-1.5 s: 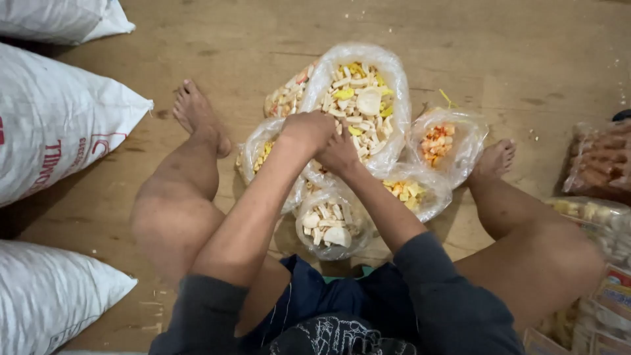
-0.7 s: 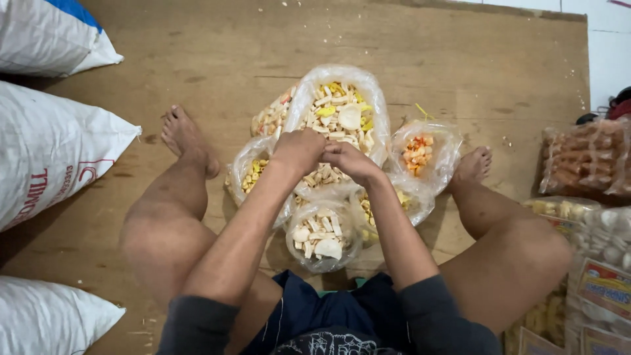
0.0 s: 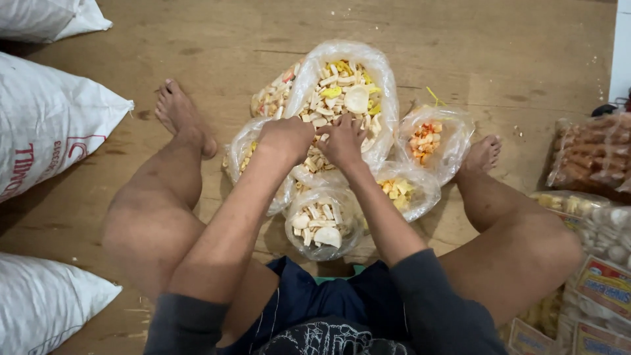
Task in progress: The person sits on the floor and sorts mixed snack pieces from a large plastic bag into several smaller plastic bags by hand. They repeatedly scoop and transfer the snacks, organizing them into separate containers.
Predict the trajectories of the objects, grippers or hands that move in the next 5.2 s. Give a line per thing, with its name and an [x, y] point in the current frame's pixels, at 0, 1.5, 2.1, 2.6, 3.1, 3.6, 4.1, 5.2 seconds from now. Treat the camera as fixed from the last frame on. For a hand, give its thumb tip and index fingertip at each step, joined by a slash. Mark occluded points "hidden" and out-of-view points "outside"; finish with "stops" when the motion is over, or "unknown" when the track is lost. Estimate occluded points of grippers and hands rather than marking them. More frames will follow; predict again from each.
curly bright yellow snack piece: [375, 108] [375, 108] [375, 108] [375, 108] [375, 108] [375, 108] [375, 108] [361, 97]
left hand: [296, 151]/[302, 144] [305, 147]/[311, 146] [288, 160]/[293, 146] [301, 142]/[307, 137] [320, 141]/[320, 137] [277, 153]/[282, 149] [285, 152]/[290, 149] [294, 153]/[299, 149]
right hand: [314, 144]/[315, 135] [318, 139]/[314, 138] [318, 143]/[320, 145] [323, 144]/[321, 140] [326, 144]/[325, 140] [352, 118]/[351, 113] [338, 134]/[357, 106] [337, 128]/[360, 101]

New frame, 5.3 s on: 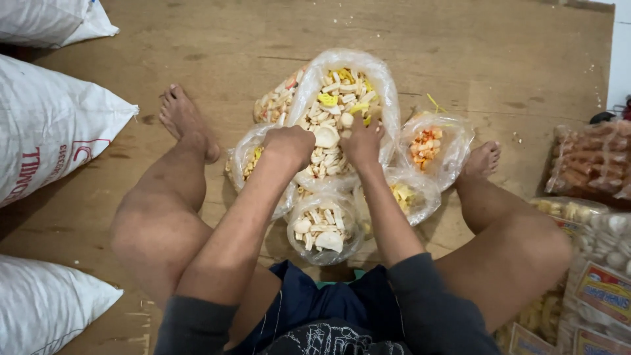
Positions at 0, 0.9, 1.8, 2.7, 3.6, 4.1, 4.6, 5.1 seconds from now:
curly bright yellow snack piece: [361, 108] [346, 125] hidden hidden hidden hidden hidden hidden
left hand: [296, 159]/[300, 155] [306, 160]/[311, 155] [315, 147]/[323, 125] [310, 157]/[321, 149] [342, 142]/[342, 138] [421, 154]/[425, 147] [374, 145]/[379, 139] [326, 161]/[330, 159]
right hand: [339, 140]/[357, 114] [351, 129]/[361, 114] [321, 156]/[320, 121] [363, 148]/[360, 146] [353, 120]/[358, 122] [456, 142]/[447, 140] [427, 138]/[414, 132] [365, 153]/[369, 155]

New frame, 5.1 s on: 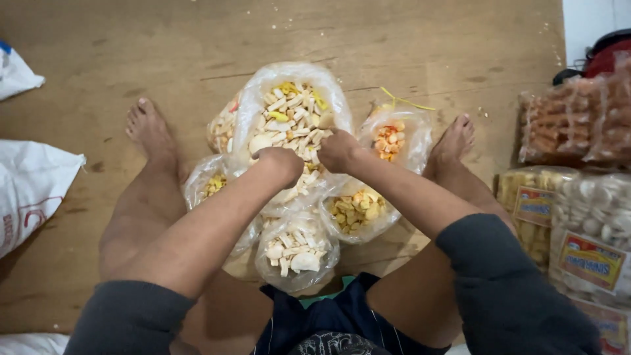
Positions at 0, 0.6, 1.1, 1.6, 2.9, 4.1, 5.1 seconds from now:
left hand: [284, 177]/[288, 172] [286, 174]/[286, 175] [282, 174]/[285, 176] [279, 176]/[286, 176] [283, 172]/[287, 174] [273, 156]/[278, 161] [275, 167]/[281, 164]
right hand: [325, 158]/[330, 159] [325, 146]/[330, 147] [323, 143]/[330, 142] [324, 148]/[322, 144] [325, 136]/[323, 137] [327, 146]/[331, 145] [331, 145]/[328, 145]

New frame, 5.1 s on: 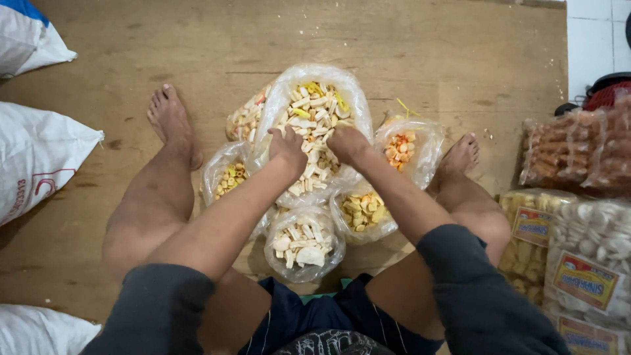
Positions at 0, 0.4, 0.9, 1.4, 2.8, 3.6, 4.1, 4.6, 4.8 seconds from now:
left hand: [293, 161]/[298, 160] [355, 156]/[351, 137] [340, 154]/[348, 131] [303, 145]/[309, 138] [306, 137]/[309, 138] [321, 153]/[320, 147] [302, 179]/[305, 154] [310, 154]/[312, 149] [328, 152]/[324, 150]
right hand: [344, 150]/[341, 150] [360, 136]/[356, 130] [415, 142]/[410, 136] [339, 152]/[338, 154] [343, 149]/[344, 151] [330, 153]/[322, 153] [296, 163]/[301, 149] [327, 155]/[323, 148] [341, 149]/[339, 142]

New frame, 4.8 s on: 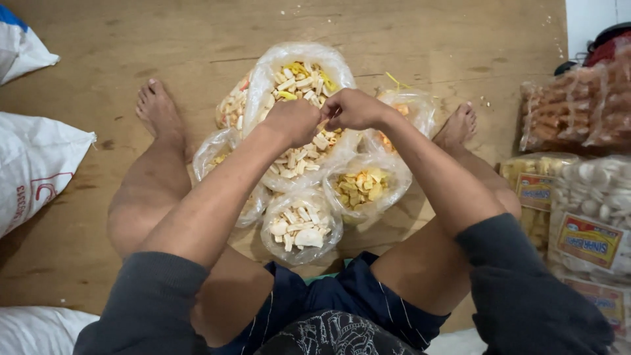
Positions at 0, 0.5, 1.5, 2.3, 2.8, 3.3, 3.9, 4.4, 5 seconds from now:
flat pale yellow chip: hidden hidden hidden hidden hidden hidden [320, 136] [364, 178] [364, 178]
left hand: [314, 133]/[311, 131] [369, 129]/[361, 126] [291, 140]/[289, 137] [335, 140]/[327, 137] [310, 119]/[312, 112] [307, 139]/[308, 133] [306, 132]/[305, 128] [354, 177]/[350, 175] [288, 161]/[288, 155]
right hand: [327, 129]/[325, 122] [387, 122]/[386, 116] [292, 146]/[295, 143] [335, 124]/[342, 126] [354, 153]/[349, 144] [325, 138]/[320, 125] [326, 129]/[328, 128] [362, 171]/[362, 167] [341, 136]/[332, 128]

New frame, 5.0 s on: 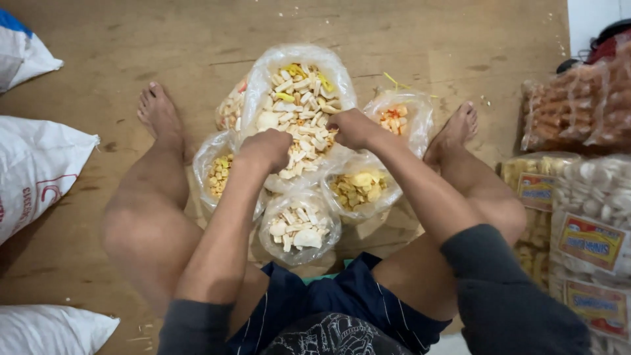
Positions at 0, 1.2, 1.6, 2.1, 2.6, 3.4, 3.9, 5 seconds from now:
left hand: [285, 163]/[285, 157] [277, 156]/[277, 150] [276, 157]/[277, 148] [271, 152]/[273, 144] [271, 154]/[273, 146] [273, 151]/[274, 145] [291, 144]/[288, 137] [249, 178]/[243, 168]
right hand: [337, 138]/[329, 130] [300, 142]/[304, 142] [295, 143]/[307, 144] [295, 147]/[305, 144] [295, 147]/[304, 150] [299, 149]/[305, 146] [295, 134]/[300, 134] [329, 145]/[333, 142]

